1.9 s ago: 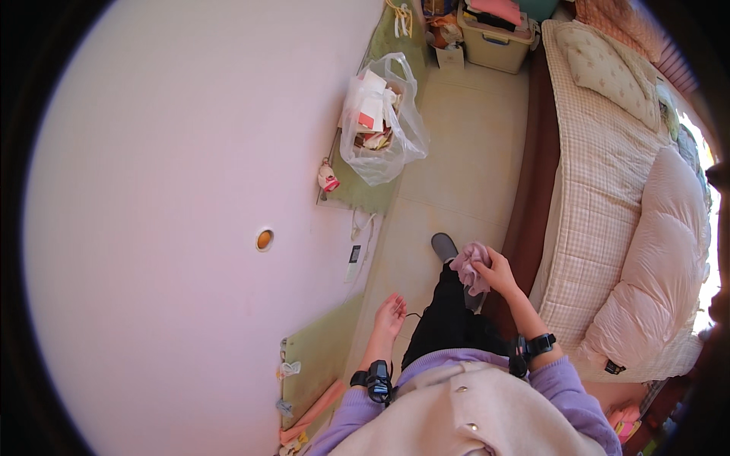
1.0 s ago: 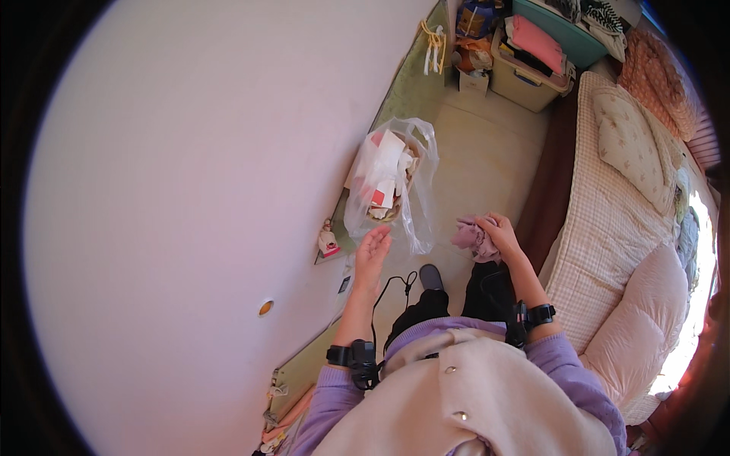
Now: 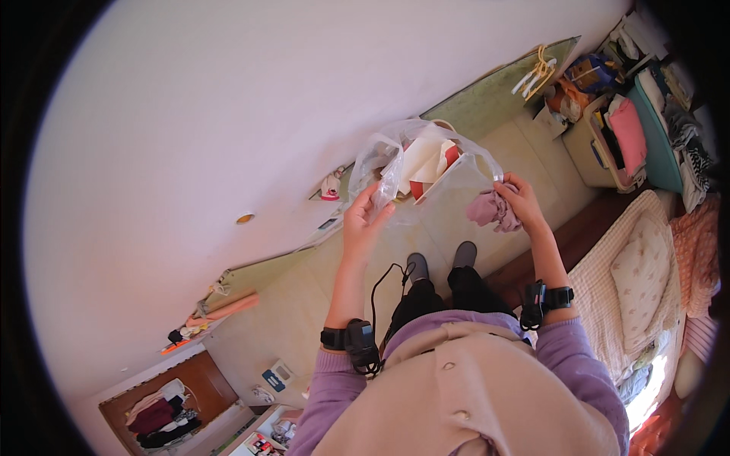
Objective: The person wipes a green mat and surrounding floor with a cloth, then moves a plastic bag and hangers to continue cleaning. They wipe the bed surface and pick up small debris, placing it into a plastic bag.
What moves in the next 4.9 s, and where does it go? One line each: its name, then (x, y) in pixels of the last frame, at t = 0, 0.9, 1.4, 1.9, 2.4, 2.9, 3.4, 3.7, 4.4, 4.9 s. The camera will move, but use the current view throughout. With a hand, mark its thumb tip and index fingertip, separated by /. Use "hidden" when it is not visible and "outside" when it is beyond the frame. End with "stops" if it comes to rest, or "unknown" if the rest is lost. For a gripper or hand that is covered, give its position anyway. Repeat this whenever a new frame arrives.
pink cleaning cloth: (492, 210) (497, 214) (501, 242) (405, 289) (370, 213) (341, 214) (338, 260) (342, 256) (394, 252) (505, 220)
left hand: (387, 205)/(378, 185) (388, 224)/(373, 199) (377, 230)/(375, 222) (402, 270)/(411, 263) (356, 210)/(357, 204) (334, 222)/(335, 213) (332, 259)/(333, 250) (325, 241)/(336, 239) (361, 238)/(380, 228) (438, 245)/(454, 247)
right hand: (497, 184)/(496, 185) (502, 187)/(504, 179) (502, 215)/(500, 214) (404, 275)/(399, 266) (454, 271)/(455, 261) (493, 296)/(494, 287) (510, 286)/(507, 279) (537, 265)/(533, 258) (476, 218)/(470, 198) (516, 215)/(510, 201)

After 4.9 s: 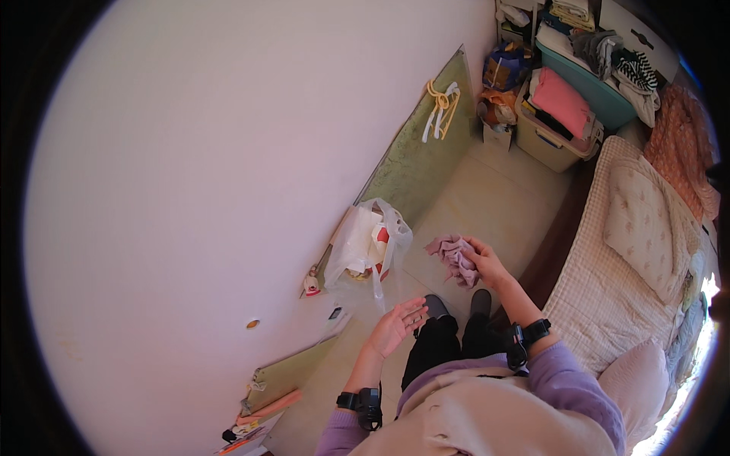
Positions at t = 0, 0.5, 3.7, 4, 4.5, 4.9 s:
pink cleaning cloth: (454, 259) (422, 201) (477, 137) (500, 174) (502, 207) (493, 232)
left hand: (395, 304)/(417, 301) (352, 340)/(360, 342) (421, 323)/(425, 328) (444, 274)/(446, 280) (456, 245)/(459, 248) (446, 261)/(448, 264)
right hand: (461, 250)/(454, 240) (428, 192)/(430, 184) (474, 133)/(478, 131) (500, 170)/(503, 170) (505, 203)/(505, 202) (506, 227)/(495, 227)

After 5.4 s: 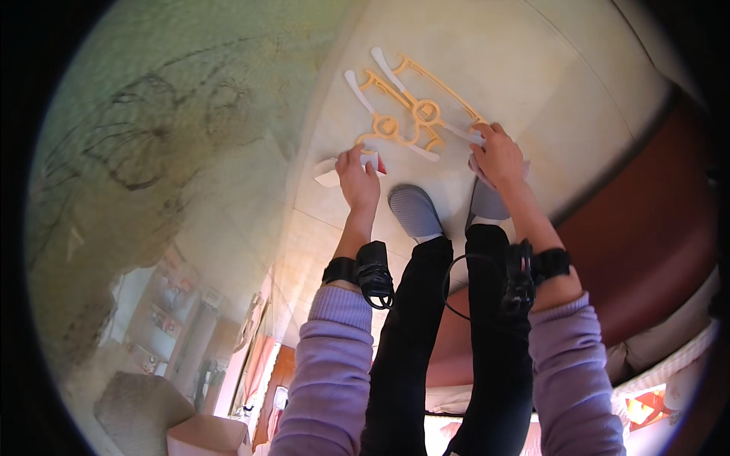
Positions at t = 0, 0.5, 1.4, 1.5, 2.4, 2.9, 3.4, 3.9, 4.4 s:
pink cleaning cloth: (479, 169) (495, 163) (500, 173) (502, 172) (524, 196) (538, 213) (524, 302) outside hidden
yellow and white hanger: (425, 112) (412, 123) (421, 124) (422, 123) (457, 137) (482, 143) (568, 193) outside hidden
yellow and white hanger: (387, 127) (384, 134) (396, 129) (396, 129) (445, 149) (470, 149) (531, 177) outside hidden
white and red paper carton: (346, 170) (346, 170) (346, 170) (346, 170) (346, 170) (366, 173) (452, 299) outside hidden
left hand: (370, 164)/(359, 147) (379, 152)/(376, 139) (367, 160)/(363, 138) (382, 150)/(379, 133) (438, 164)/(443, 171) (350, 180)/(349, 167) (429, 249)/(439, 219) outside unknown
right hand: (474, 145)/(478, 129) (448, 151)/(452, 142) (456, 150)/(459, 142) (458, 151)/(461, 142) (481, 183)/(485, 174) (497, 192)/(499, 174) (533, 266)/(548, 241) outside unknown

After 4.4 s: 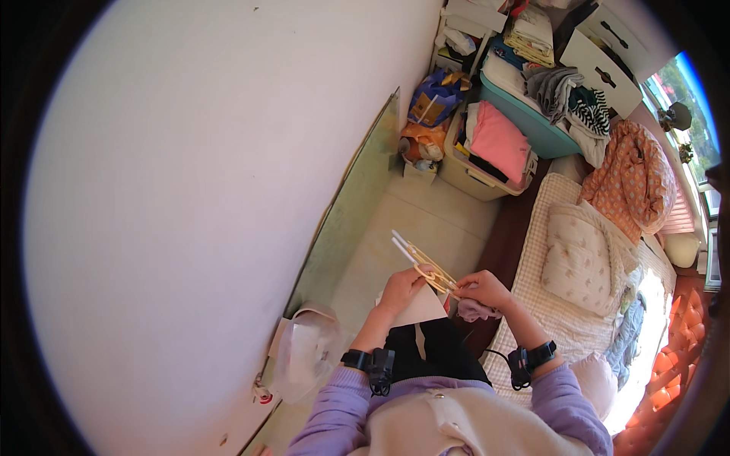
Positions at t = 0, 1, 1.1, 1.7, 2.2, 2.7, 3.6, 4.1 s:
pink cleaning cloth: (473, 309) (468, 287) (481, 281) (558, 250) (507, 262) (500, 271) (501, 214) (439, 164)
yellow and white hanger: (433, 274) (465, 219) (485, 214) (486, 212) (458, 284) (455, 297) (432, 245) (385, 179)
yellow and white hanger: (427, 275) (428, 244) (417, 252) (395, 256) (468, 307) (467, 316) (444, 256) (384, 188)
white and red paper carton: (420, 307) (414, 319) (408, 322) (393, 329) (402, 348) (421, 368) (384, 315) (389, 368)
left hand: (424, 278)/(431, 268) (424, 269)/(428, 272) (415, 270)/(420, 278) (390, 270)/(398, 273) (430, 305)/(437, 307) (446, 331)/(450, 317) (371, 273)/(364, 263) (360, 326)/(361, 321)
right hand: (458, 292)/(460, 290) (463, 262)/(465, 257) (477, 254)/(479, 248) (515, 237)/(515, 232) (489, 259)/(484, 252) (478, 274)/(471, 265) (470, 242)/(460, 235) (410, 180)/(409, 176)

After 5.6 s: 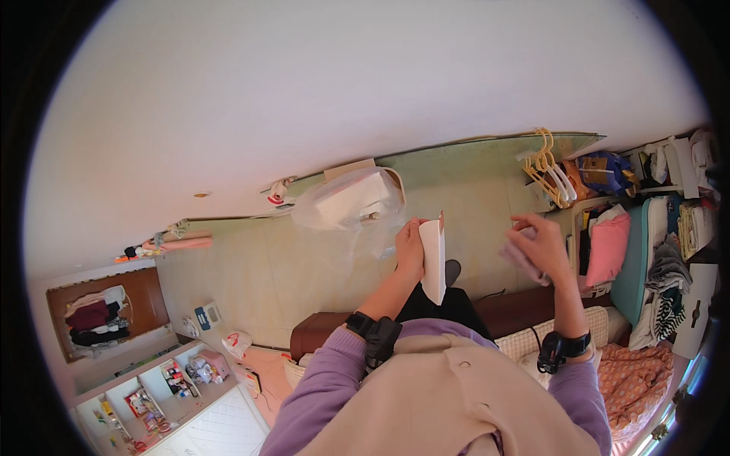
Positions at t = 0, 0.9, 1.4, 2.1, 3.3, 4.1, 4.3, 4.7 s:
pink cleaning cloth: (525, 255) (466, 274) (466, 257) (442, 261) (419, 263) (384, 206) (392, 206) (406, 209)
white and red paper carton: (432, 259) (436, 236) (430, 233) (381, 243) (361, 244) (336, 182) stops
left hand: (414, 218)/(427, 224) (431, 244)/(418, 217) (426, 240)/(416, 222) (343, 236)/(345, 218) (305, 228)/(307, 216) (326, 241)/(325, 218) (335, 219)/(335, 197) (353, 196)/(353, 189)
right hand: (510, 239)/(515, 217) (451, 257)/(454, 250) (456, 244)/(452, 234) (421, 251)/(427, 244) (392, 238)/(404, 240) (378, 173)/(374, 180) (385, 177)/(395, 162) (397, 188)/(405, 188)

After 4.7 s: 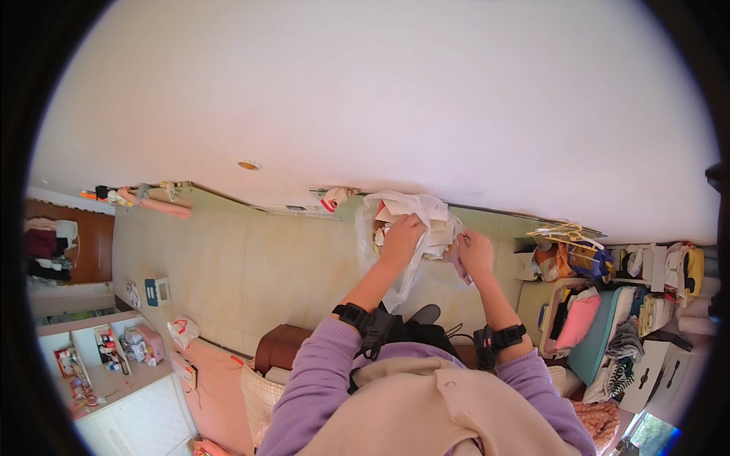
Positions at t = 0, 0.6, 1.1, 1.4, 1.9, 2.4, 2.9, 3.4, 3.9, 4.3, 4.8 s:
pink cleaning cloth: (459, 258) (487, 280) (441, 306) (358, 310) (260, 298) (333, 240) (345, 254) (320, 296) (326, 275) (304, 235) (278, 205)
left hand: (421, 233)/(423, 226) (402, 245)/(415, 229) (398, 284)/(396, 263) (351, 296)/(361, 284) (258, 295)/(267, 290) (247, 272)/(253, 268) (236, 233)/(241, 233) (245, 236)/(249, 235) (264, 264)/(268, 264) (246, 260)/(248, 258) (222, 249)/(222, 245)
right hand: (459, 237)/(461, 239) (506, 252)/(498, 248) (464, 271)/(446, 269) (348, 314)/(338, 292) (267, 315)/(256, 296) (337, 241)/(336, 238) (351, 261)/(352, 259) (318, 305)/(326, 299) (323, 287)/(335, 279) (303, 246)/(314, 238) (271, 204)/(282, 203)

